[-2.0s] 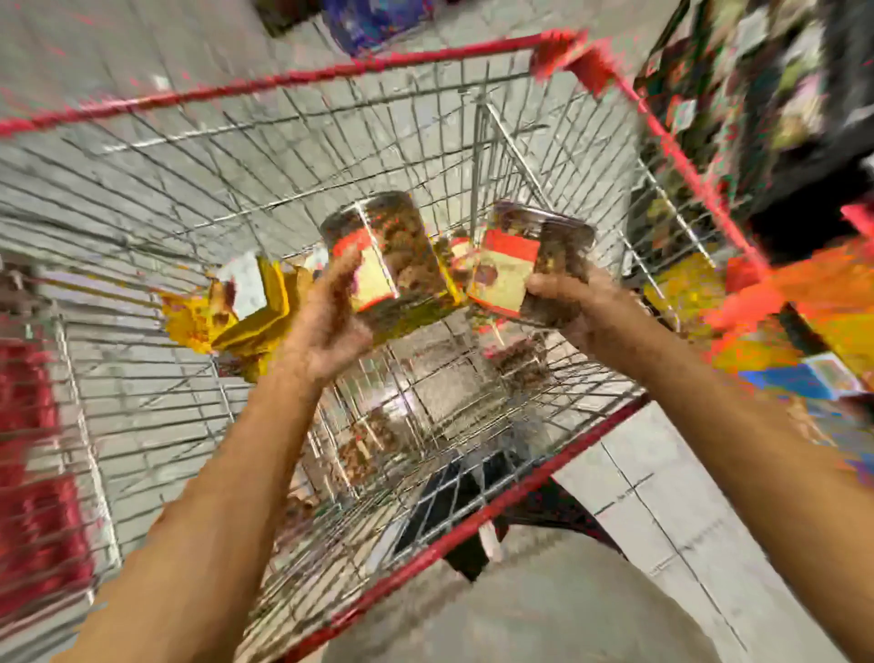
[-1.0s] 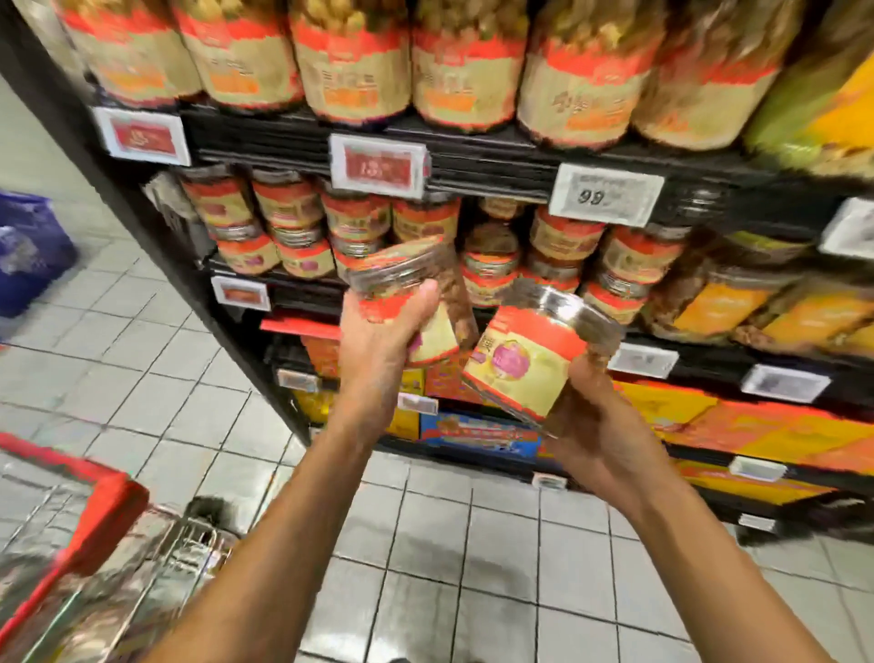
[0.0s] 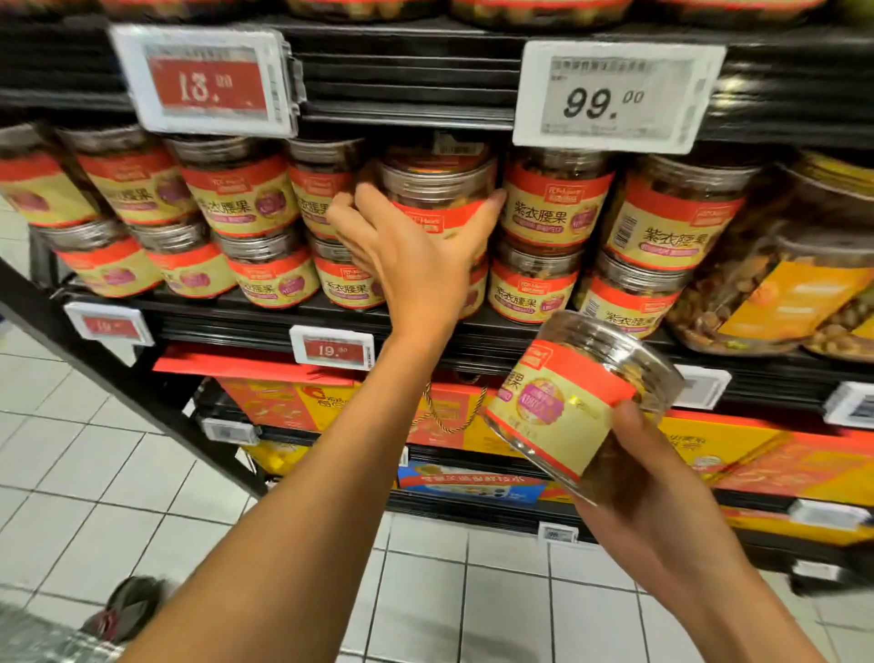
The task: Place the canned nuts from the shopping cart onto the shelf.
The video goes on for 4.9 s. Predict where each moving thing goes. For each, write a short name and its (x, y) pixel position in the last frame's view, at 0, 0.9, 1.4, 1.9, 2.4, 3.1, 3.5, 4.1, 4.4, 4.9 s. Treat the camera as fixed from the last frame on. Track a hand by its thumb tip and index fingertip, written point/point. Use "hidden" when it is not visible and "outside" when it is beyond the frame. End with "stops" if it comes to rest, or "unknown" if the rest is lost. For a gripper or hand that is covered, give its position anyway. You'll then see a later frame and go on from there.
small cashew jar with red and yellow label: (580, 403) (563, 350) (422, 409) (294, 282) (339, 271) (328, 262) (290, 264) stops
left hand: (502, 193)/(391, 197) (434, 293)/(447, 275) (433, 408)/(431, 345) (356, 293)/(266, 262) (369, 287)/(301, 259) (325, 322)/(314, 283) (197, 385)/(222, 369) unknown
right hand: (646, 436)/(577, 378) (616, 360)/(546, 325) (550, 290)/(408, 287) (351, 423)/(347, 354) (392, 356)/(389, 304) (380, 319)/(379, 281) (320, 379)/(302, 352) unknown

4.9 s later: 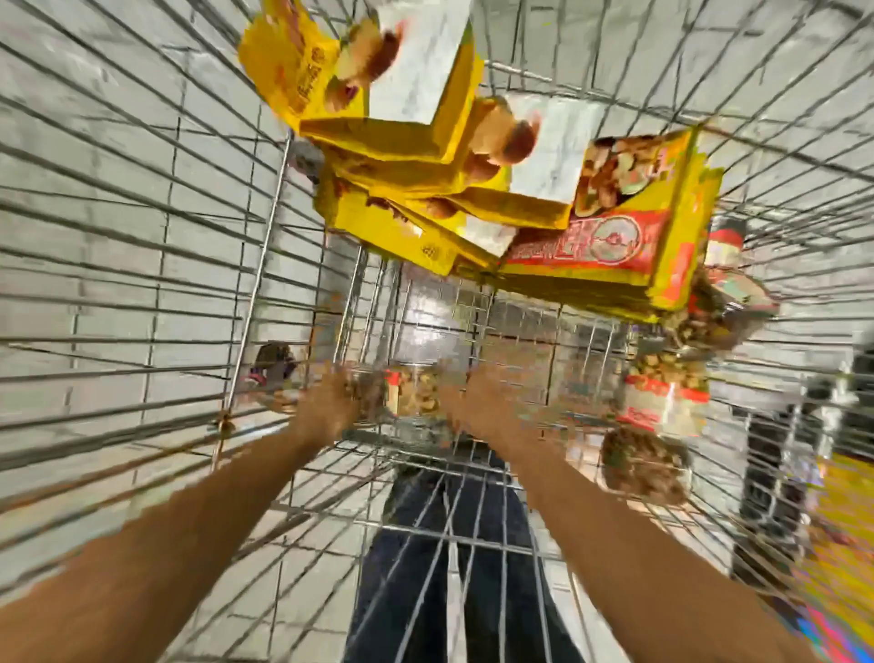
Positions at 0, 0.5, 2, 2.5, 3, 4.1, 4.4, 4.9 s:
right hand: (449, 385)/(454, 397) (389, 378)/(422, 375) unknown

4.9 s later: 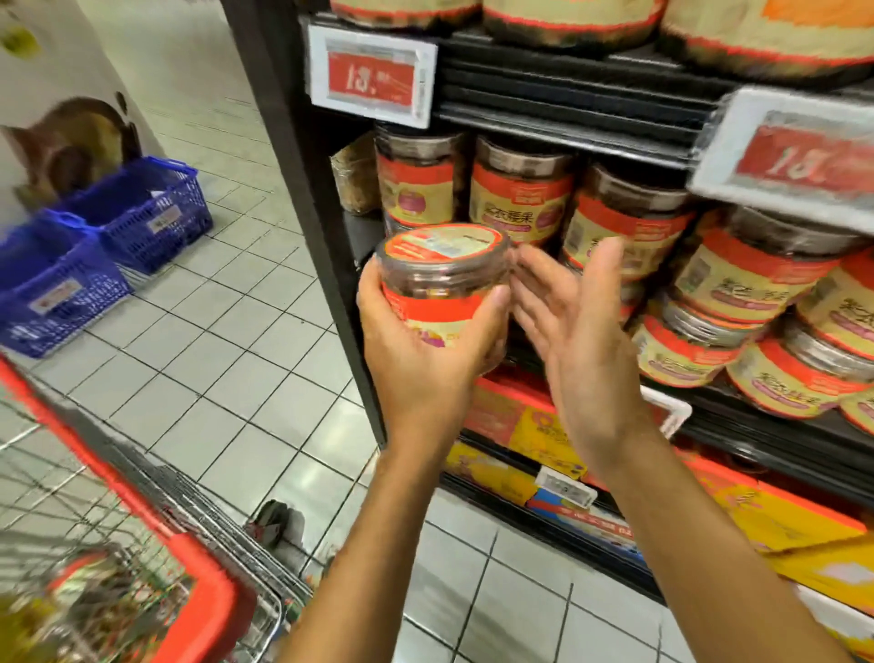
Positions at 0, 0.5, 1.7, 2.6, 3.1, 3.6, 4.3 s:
small cashew jar with red and yellow label: (444, 290) (401, 255) (417, 243) stops
left hand: (492, 289)/(388, 255) (446, 264)/(357, 237) (321, 278)/(358, 274) unknown
right hand: (592, 259)/(502, 255) (480, 272)/(431, 274) (478, 283)/(449, 285) outside outside outside outside

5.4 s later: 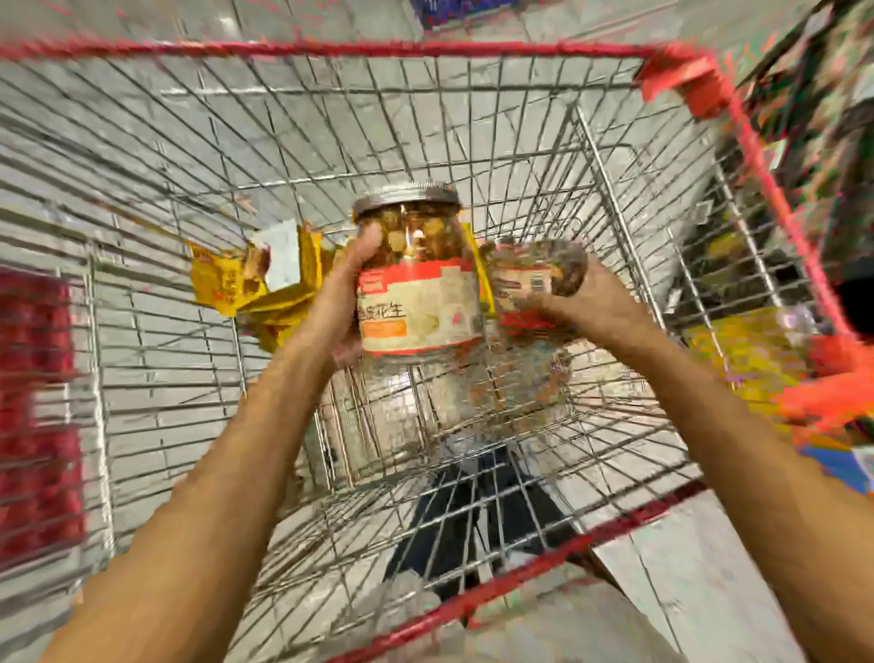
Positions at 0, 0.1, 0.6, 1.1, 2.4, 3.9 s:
large peanut jar with silver lid: (415, 278) (475, 252) outside outside hidden outside
small cashew jar with red and yellow label: (535, 287) (656, 291) outside hidden hidden hidden
left hand: (405, 238)/(447, 242) (473, 213)/(512, 217) unknown
right hand: (525, 303)/(550, 270) (630, 287)/(661, 263) unknown

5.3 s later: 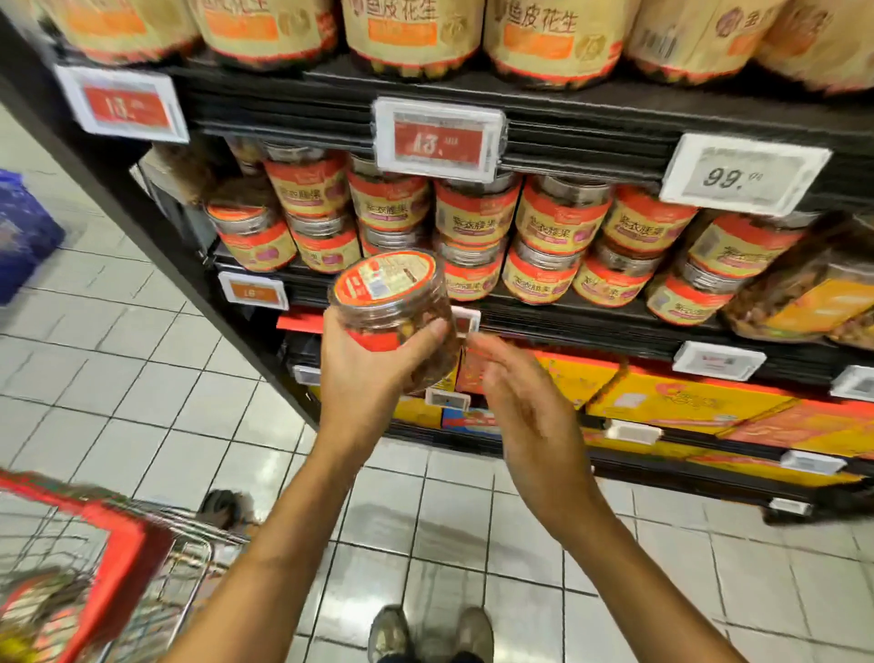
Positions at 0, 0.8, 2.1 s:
small cashew jar with red and yellow label: (396, 317) (123, 197) outside
left hand: (449, 334)/(386, 287) (80, 205)/(154, 175) outside
right hand: (481, 365)/(467, 334) (207, 210)/(222, 182) outside

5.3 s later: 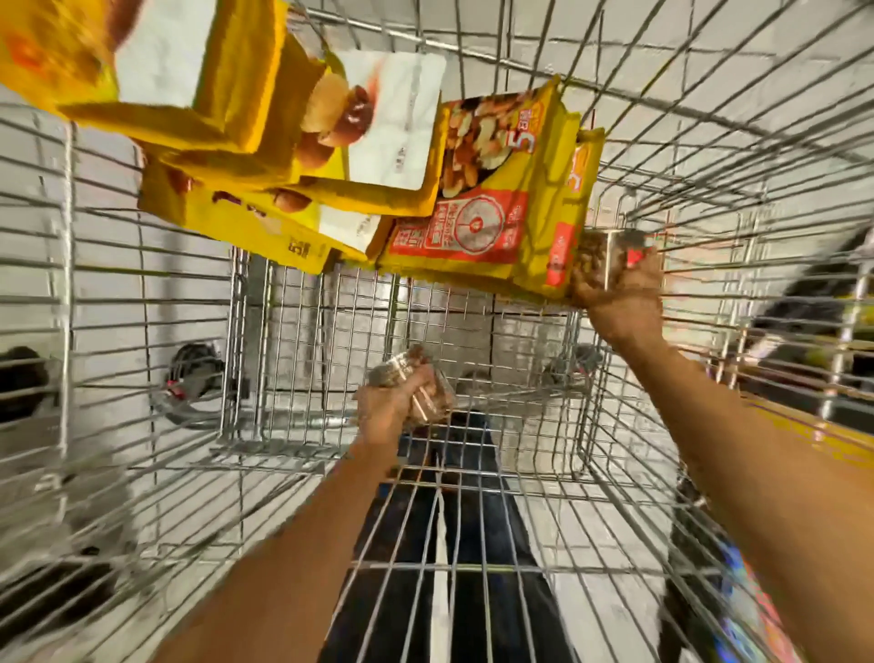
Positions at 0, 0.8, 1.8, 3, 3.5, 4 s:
small cashew jar with red and yellow label: (410, 388) hidden hidden outside outside outside
small cashew jar with red and yellow label: (610, 262) hidden hidden outside outside outside

